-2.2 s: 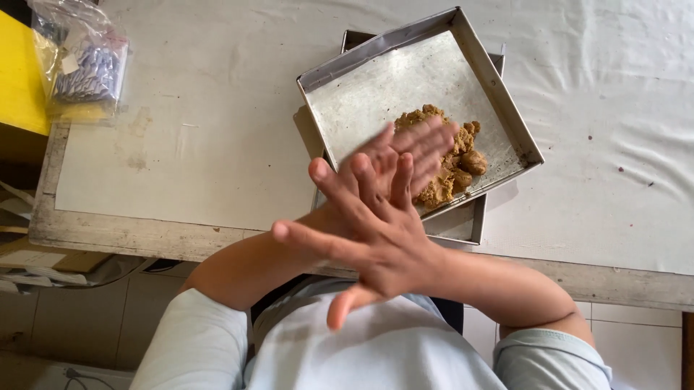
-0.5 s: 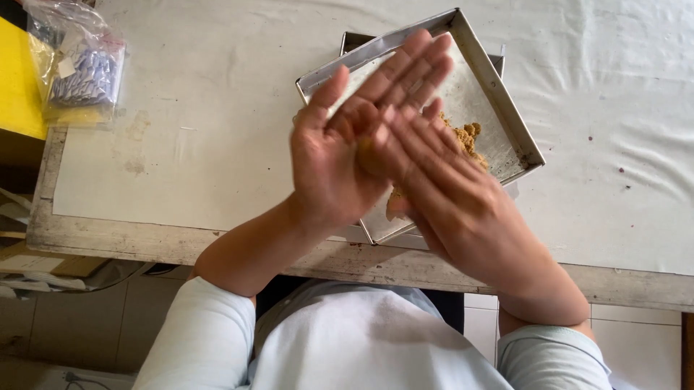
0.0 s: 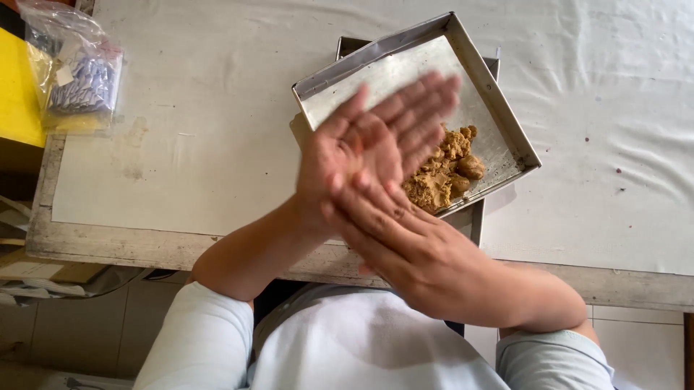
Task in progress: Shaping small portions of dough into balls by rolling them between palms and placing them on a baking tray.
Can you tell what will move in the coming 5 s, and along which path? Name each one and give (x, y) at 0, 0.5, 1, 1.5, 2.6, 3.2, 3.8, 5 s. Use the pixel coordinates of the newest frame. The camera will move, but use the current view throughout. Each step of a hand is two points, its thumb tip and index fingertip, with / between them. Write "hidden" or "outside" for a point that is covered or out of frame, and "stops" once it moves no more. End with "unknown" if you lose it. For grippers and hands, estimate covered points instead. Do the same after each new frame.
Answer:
smooth brown dough ball: (374, 160) (382, 164) (355, 184) (382, 166) hidden (364, 175) hidden hidden
left hand: (362, 89)/(438, 78) (356, 92)/(436, 72) (360, 88)/(435, 77) (358, 89)/(437, 79) (371, 104)/(440, 97) (333, 82)/(415, 62) (349, 88)/(429, 73) (354, 99)/(429, 85)
right hand: (363, 245)/(342, 193) (397, 208)/(379, 149) (370, 266)/(344, 206) (376, 235)/(385, 142) (368, 259)/(361, 178) (378, 244)/(375, 161) (373, 269)/(357, 194) (361, 285)/(368, 161)

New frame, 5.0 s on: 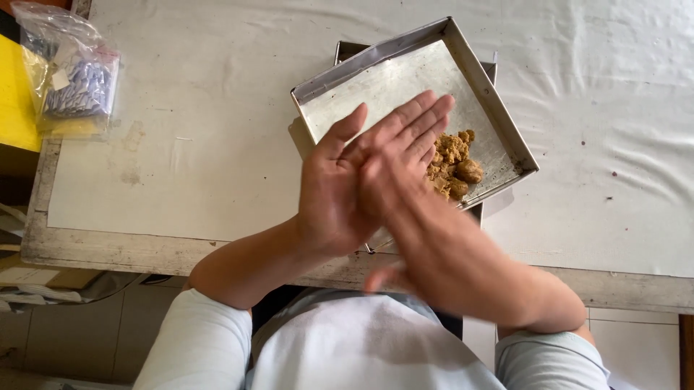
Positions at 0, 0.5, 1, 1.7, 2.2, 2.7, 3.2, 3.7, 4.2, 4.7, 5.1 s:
smooth brown dough ball: hidden (360, 202) (383, 181) (383, 175) (380, 173) (376, 171) (377, 170) (378, 168) (382, 165) (386, 161) (389, 159)
left hand: (357, 107)/(431, 92) (350, 97)/(423, 80) (364, 104)/(436, 91) (358, 104)/(432, 88) (366, 102)/(433, 90) (359, 97)/(427, 86) (374, 105)/(441, 100) (358, 98)/(428, 83) (379, 109)/(442, 104) (360, 97)/(423, 82) (380, 95)/(445, 91)
right hand: (364, 293)/(371, 169) (368, 320)/(346, 221) (372, 278)/(377, 162) (374, 273)/(385, 152) (374, 308)/(356, 197) (387, 275)/(380, 167) (375, 298)/(363, 186) (385, 280)/(378, 175) (362, 291)/(364, 178) (374, 265)/(371, 158) (427, 208)/(410, 147)

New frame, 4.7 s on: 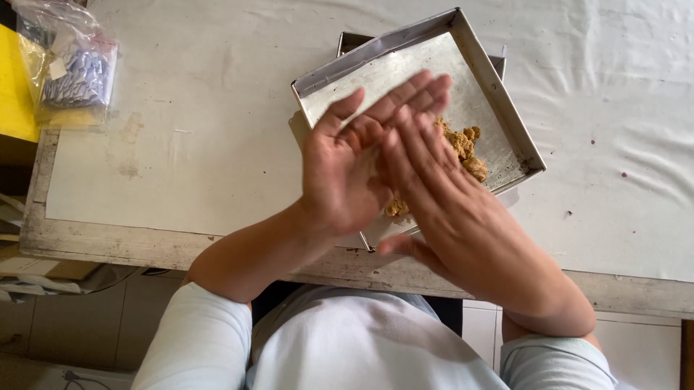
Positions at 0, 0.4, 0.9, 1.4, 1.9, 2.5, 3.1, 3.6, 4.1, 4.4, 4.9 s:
smooth brown dough ball: (387, 161) (390, 159) (373, 152) (370, 160) (375, 162) (377, 155) (381, 162) (381, 169) (371, 159) (372, 156) (362, 161)
left hand: (362, 93)/(429, 78) (383, 91)/(452, 88) (351, 74)/(436, 58) (359, 75)/(444, 57) (362, 79)/(447, 65) (361, 75)/(444, 65) (362, 78)/(445, 57) (357, 84)/(428, 62) (374, 78)/(447, 56) (359, 92)/(426, 81) (345, 98)/(409, 89)
right hand: (373, 269)/(373, 158) (429, 211)/(414, 148) (404, 236)/(394, 139) (396, 246)/(394, 132) (393, 244)/(388, 139) (377, 248)/(362, 158) (400, 212)/(395, 114) (380, 176)/(388, 158) (397, 225)/(372, 140) (380, 214)/(361, 152) (376, 205)/(364, 147)

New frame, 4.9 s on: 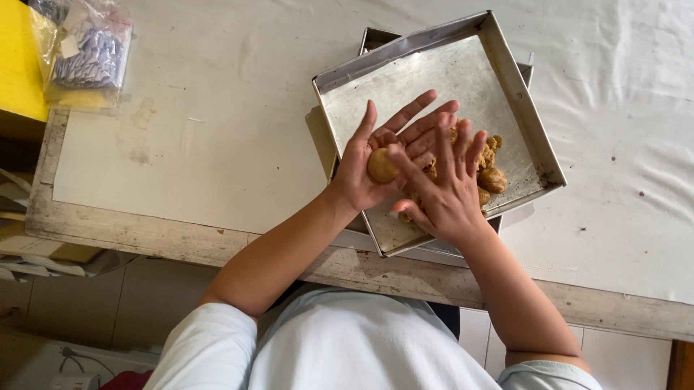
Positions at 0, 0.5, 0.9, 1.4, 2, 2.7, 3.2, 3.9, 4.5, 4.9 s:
smooth brown dough ball: (383, 166) (383, 169) (389, 167) (384, 173) (393, 192) (470, 48) stops
rough piece of brown dough: hidden hidden hidden hidden hidden (490, 145) (490, 145) (486, 148) (482, 151) (509, 126)
left hand: (371, 101)/(436, 95) (373, 104)/(438, 98) (371, 104)/(439, 101) (370, 102)/(443, 104) (383, 114)/(440, 103) (369, 121)/(401, 106) (366, 118)/(398, 101) (383, 121)/(415, 112) (381, 134)/(399, 124) (376, 132)/(399, 124)
right hand: (393, 210)/(384, 150) (393, 212)/(386, 147) (391, 216)/(377, 156) (383, 204)/(387, 155) (394, 197)/(396, 181) (467, 43)/(473, 37) (513, 40)/(520, 38) (468, 174)/(476, 122) (485, 160)/(479, 145) (501, 133)/(505, 123)

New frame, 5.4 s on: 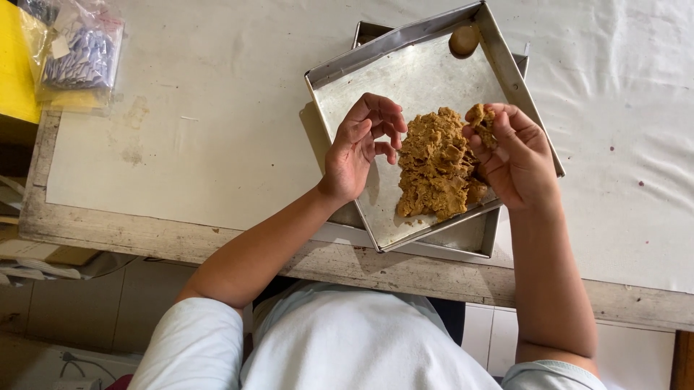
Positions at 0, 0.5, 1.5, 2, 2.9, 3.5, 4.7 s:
rough piece of brown dough: (483, 124) (496, 135) (473, 101) (472, 111) (471, 126) (468, 136) (420, 132)
left hand: (368, 123)/(396, 109) (367, 123)/(397, 109) (375, 132)/(393, 115) (373, 129)/(394, 111) (373, 128)/(394, 109) (375, 129)/(396, 112) (415, 138)/(423, 118)
right hand: (503, 116)/(488, 113) (512, 121)/(492, 116) (473, 121)/(471, 74) (462, 128)/(468, 109) (490, 114)/(466, 104) (486, 123)/(467, 121) (420, 142)/(427, 117)

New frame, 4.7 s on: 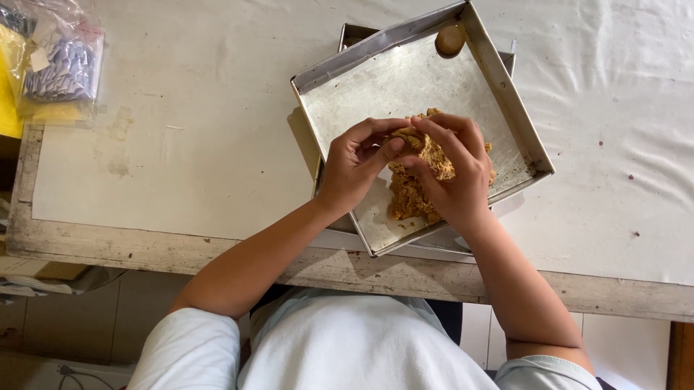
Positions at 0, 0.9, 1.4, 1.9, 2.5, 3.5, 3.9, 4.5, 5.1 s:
rough piece of brown dough: (408, 139) (416, 127) (409, 134) (417, 137) (415, 136) (408, 137) (406, 132) (408, 139) hidden
left hand: (403, 144)/(410, 123) (397, 141)/(414, 110) (406, 144)/(410, 116) (405, 145)/(410, 117) (410, 148)/(416, 120) (408, 144)/(417, 113) (406, 138)/(414, 107) (414, 154)/(421, 121) (420, 147)/(482, 149)
right hand: (409, 147)/(415, 122) (424, 150)/(436, 114) (422, 149)/(421, 128) (431, 147)/(426, 122) (432, 145)/(427, 123) (423, 142)/(422, 135) (460, 131)/(453, 122) (416, 152)/(411, 136) (416, 154)/(436, 60)

